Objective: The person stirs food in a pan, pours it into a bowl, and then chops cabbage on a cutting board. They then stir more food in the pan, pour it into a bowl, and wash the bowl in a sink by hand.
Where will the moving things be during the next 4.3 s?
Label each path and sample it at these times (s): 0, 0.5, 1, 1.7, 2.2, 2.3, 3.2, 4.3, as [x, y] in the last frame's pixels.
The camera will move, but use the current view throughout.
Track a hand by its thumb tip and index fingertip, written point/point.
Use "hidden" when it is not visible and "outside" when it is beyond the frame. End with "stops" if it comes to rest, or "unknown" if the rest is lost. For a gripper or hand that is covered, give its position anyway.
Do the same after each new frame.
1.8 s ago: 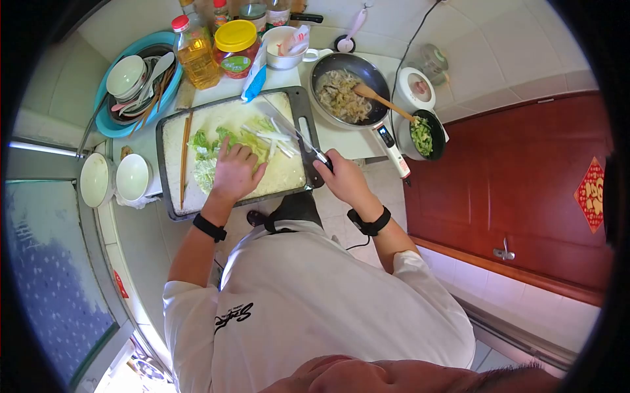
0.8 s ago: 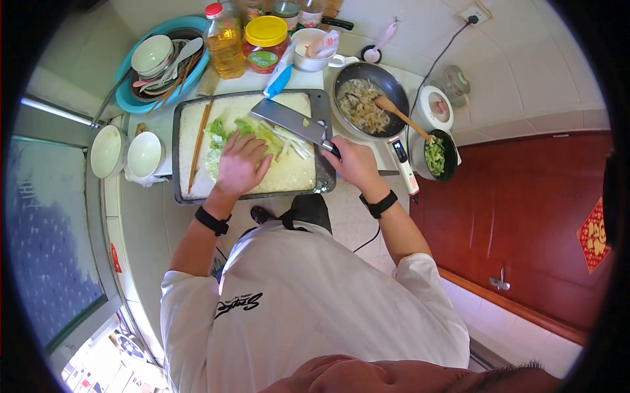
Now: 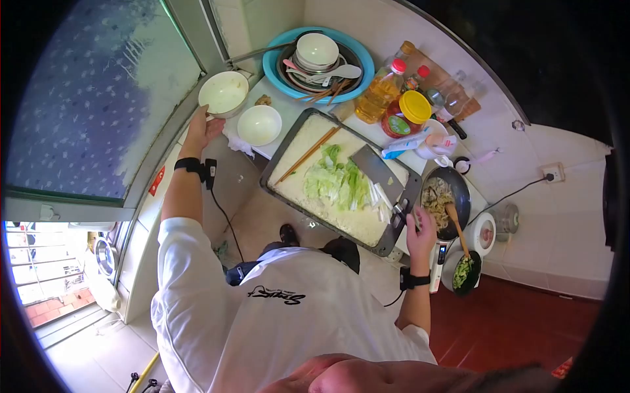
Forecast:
large white bowl: [223, 93] [213, 93] [184, 187] [188, 222] [191, 236] [191, 239] [189, 246] [292, 356]
small white bowl: [259, 126] [259, 126] [259, 126] [278, 116] stops
white dishcloth: [236, 139] [236, 139] [236, 139] [236, 139] [237, 127] [236, 128] [221, 136] [269, 352]
left hand: [207, 106]/[213, 111] [200, 109]/[211, 106] [169, 204]/[179, 193] [177, 237]/[186, 227] [179, 252]/[184, 240] [180, 254]/[184, 243] [180, 262]/[182, 249] [296, 367]/[295, 362]
right hand: [410, 216]/[418, 209] [405, 216]/[412, 208] [271, 135]/[277, 138] [291, 129]/[290, 138] [244, 132]/[246, 125] [245, 128]/[246, 123] [222, 117]/[224, 113] [249, 357]/[250, 353]

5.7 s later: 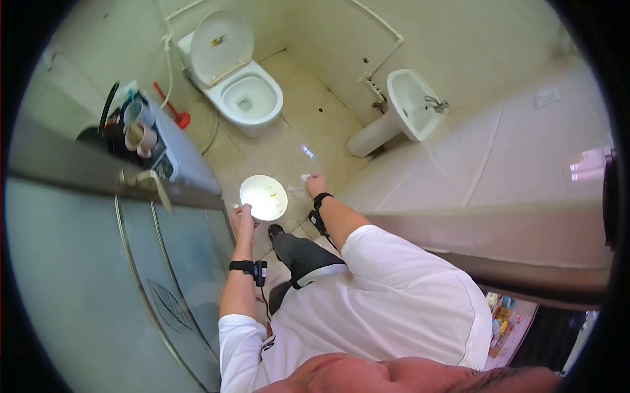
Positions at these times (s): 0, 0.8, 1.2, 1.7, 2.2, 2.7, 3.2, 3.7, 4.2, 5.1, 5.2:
large white bowl: [263, 197] [321, 86] [382, 72] [407, 100] [405, 119] [402, 124] [394, 127] [395, 126] [396, 124] [392, 131] [393, 131]
white dishcloth: [302, 183] [368, 110] [419, 96] [427, 104] [411, 117] [409, 121] [400, 130] [398, 133] [396, 134] [408, 131] [411, 125]
left hand: [248, 204]/[244, 207] [306, 79]/[300, 87] [377, 63]/[370, 63] [407, 93]/[399, 94] [404, 111]/[399, 112] [404, 117]/[399, 118] [386, 116]/[384, 118] [390, 114]/[395, 116] [394, 113]/[399, 114] [391, 121]/[391, 125] [389, 121]/[389, 126]
right hand: [309, 176]/[309, 178] [374, 97]/[371, 98] [439, 93]/[444, 102] [439, 108]/[440, 106] [417, 116]/[413, 119] [415, 121]/[412, 124] [405, 131]/[402, 133] [403, 133]/[400, 136] [401, 134]/[398, 137] [412, 130]/[410, 132] [415, 125]/[413, 127]

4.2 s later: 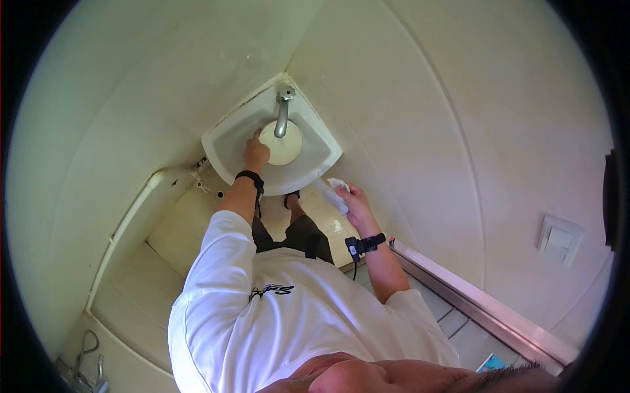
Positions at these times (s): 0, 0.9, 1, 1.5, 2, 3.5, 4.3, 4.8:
white dishcloth: [334, 194] [330, 174] [315, 158] [281, 157] [293, 157] [278, 163] [275, 167] [273, 170]
left hand: [260, 145]/[257, 129] [271, 146]/[271, 137] [273, 150]/[275, 141] [271, 153]/[273, 147] [272, 151]/[267, 144] [267, 152]/[259, 140] [263, 155]/[262, 141] [261, 156]/[258, 140]
right hand: [336, 188]/[334, 184] [330, 168]/[326, 162] [317, 154]/[314, 150] [273, 168]/[273, 165] [295, 171]/[292, 163] [272, 170]/[271, 163] [267, 169]/[267, 166] [277, 175]/[279, 173]

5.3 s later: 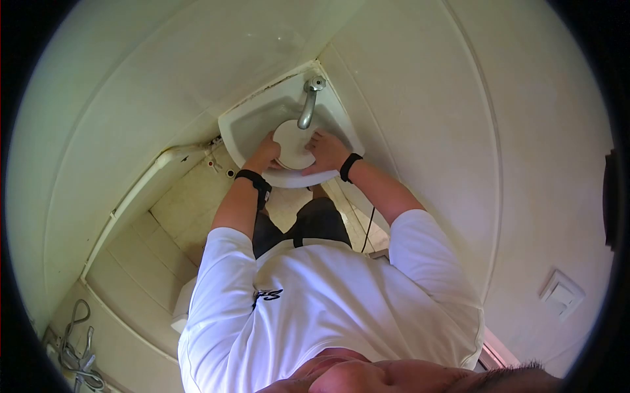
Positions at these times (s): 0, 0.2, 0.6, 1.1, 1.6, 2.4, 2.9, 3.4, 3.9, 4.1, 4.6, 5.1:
large white bowl: [295, 144] [298, 144] [294, 146] [298, 145] [298, 144] [283, 156] [284, 139] [287, 143] [288, 147] [285, 148] [281, 149] [276, 149]
white dishcloth: [306, 153] [305, 157] [286, 140] [292, 153] [284, 164] [286, 163] [289, 139] [297, 142] [294, 138] [293, 139] [290, 142] [282, 142]
left hand: [277, 147]/[279, 131] [280, 146]/[282, 130] [280, 144]/[281, 134] [279, 148]/[279, 131] [276, 143]/[276, 128] [278, 170]/[279, 160] [283, 122]/[279, 132] [295, 125]/[292, 138] [290, 133]/[290, 142] [287, 131]/[289, 142] [280, 134]/[279, 146] [274, 136]/[275, 152]
right hand: [306, 173]/[310, 146] [295, 179]/[304, 170] [287, 154]/[284, 147] [295, 155]/[290, 150] [271, 169]/[281, 166] [291, 168]/[292, 162] [284, 147]/[289, 140] [296, 140]/[299, 132] [291, 141]/[293, 135] [290, 147]/[301, 139] [288, 150]/[301, 137] [287, 141]/[291, 131]

